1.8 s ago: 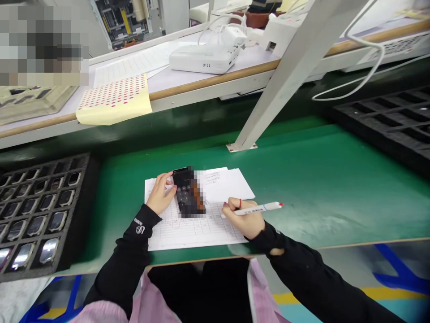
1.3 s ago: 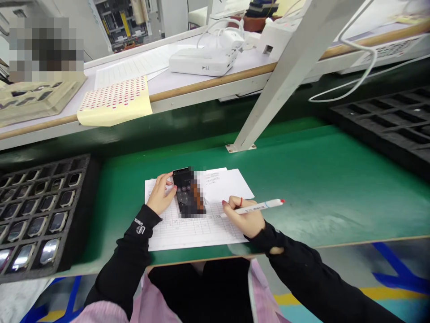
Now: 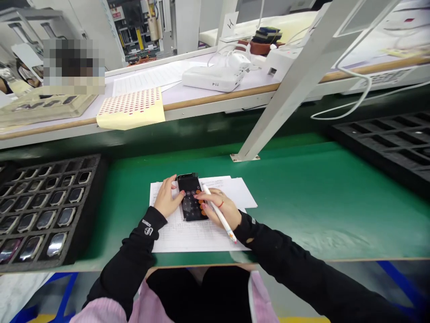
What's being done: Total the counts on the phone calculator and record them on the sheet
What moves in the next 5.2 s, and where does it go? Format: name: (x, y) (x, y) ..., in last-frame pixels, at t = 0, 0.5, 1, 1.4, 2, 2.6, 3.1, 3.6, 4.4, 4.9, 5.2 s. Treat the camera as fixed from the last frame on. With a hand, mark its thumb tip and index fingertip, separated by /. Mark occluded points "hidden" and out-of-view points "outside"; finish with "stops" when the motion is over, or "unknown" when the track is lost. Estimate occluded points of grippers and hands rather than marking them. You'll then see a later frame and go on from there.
white pen with red end: (219, 214) (217, 223) (230, 227) (242, 188) (235, 183) (226, 216) (218, 218) (234, 229) (239, 180) (244, 182) (247, 196)
right hand: (204, 203)/(197, 199) (203, 209)/(197, 212) (213, 212)/(204, 211) (227, 176)/(220, 178) (213, 178)/(222, 186) (205, 201)/(196, 203) (199, 203)/(196, 206) (212, 211)/(203, 210) (214, 175)/(227, 188) (221, 175)/(230, 187) (216, 181)/(218, 186)

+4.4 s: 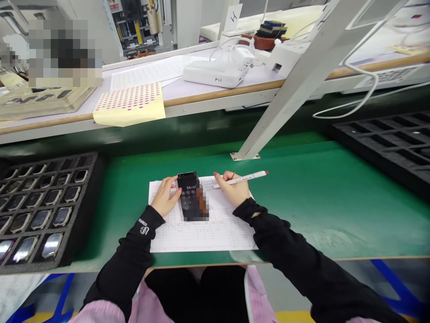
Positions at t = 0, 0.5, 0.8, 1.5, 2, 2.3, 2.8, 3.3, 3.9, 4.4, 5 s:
white pen with red end: (241, 179) (245, 181) (249, 195) (224, 221) (234, 230) (249, 217) (246, 185) (247, 179) (256, 186) (247, 189) (223, 222)
right hand: (215, 174)/(228, 187) (222, 174)/(232, 186) (218, 180)/(219, 185) (202, 204)/(199, 206) (211, 209)/(205, 210) (225, 188)/(221, 194) (225, 169)/(218, 171) (221, 172)/(232, 184) (223, 172)/(227, 180) (221, 174)/(222, 176) (201, 206)/(193, 207)

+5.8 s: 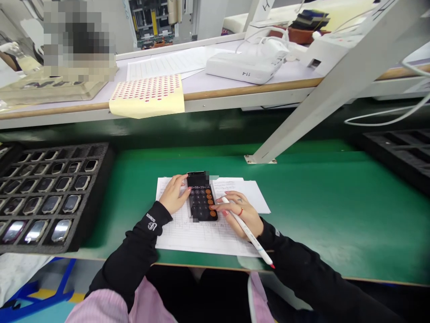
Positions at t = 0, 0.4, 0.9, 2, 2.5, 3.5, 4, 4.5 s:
white pen with red end: (247, 231) (232, 232) (249, 238) (273, 223) (272, 226) (277, 227) (279, 228) (281, 229)
right hand: (224, 210)/(217, 211) (210, 217)/(207, 214) (225, 218)/(219, 217) (250, 200)/(229, 197) (231, 203)/(236, 210) (240, 213)/(256, 230) (243, 213)/(260, 231) (246, 214)/(261, 231)

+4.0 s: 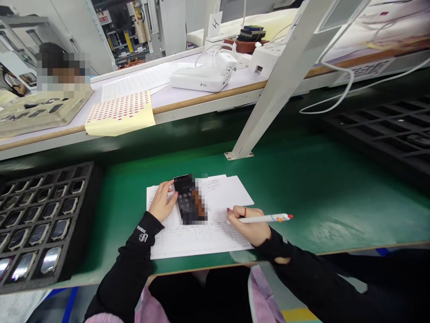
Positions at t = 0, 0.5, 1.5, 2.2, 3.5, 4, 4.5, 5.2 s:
white pen with red end: (260, 219) (261, 219) (237, 199) (219, 228) (236, 229) (219, 235) (229, 229) (232, 238)
right hand: (228, 211)/(245, 225) (230, 210)/(246, 225) (222, 176)/(212, 176) (200, 215)/(192, 215) (215, 210)/(210, 214) (202, 229)/(196, 222) (210, 214)/(205, 214) (212, 223)/(205, 226)

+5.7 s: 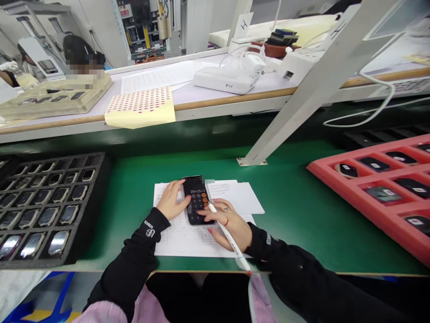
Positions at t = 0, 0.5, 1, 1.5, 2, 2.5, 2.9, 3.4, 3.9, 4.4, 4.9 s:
white pen with red end: (230, 239) (241, 236) (239, 244) (223, 238) (239, 238) (246, 239) (273, 223) (286, 227) (282, 226) stops
right hand: (212, 227)/(206, 221) (221, 220)/(216, 220) (218, 229)/(211, 227) (209, 230)/(203, 220) (220, 220)/(215, 219) (224, 220)/(218, 221) (252, 203)/(232, 204) (246, 213)/(263, 231) stops

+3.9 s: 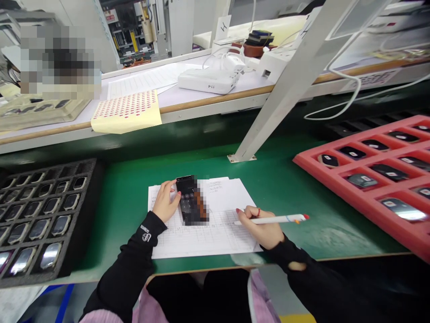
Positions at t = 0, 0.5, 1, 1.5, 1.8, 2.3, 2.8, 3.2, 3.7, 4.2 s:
right hand: (237, 211)/(253, 225) (237, 211)/(253, 225) (238, 212)/(255, 225) (240, 212)/(255, 225) (240, 212)/(256, 225) (240, 209)/(252, 226) (241, 206)/(243, 221) (237, 209)/(256, 224) stops

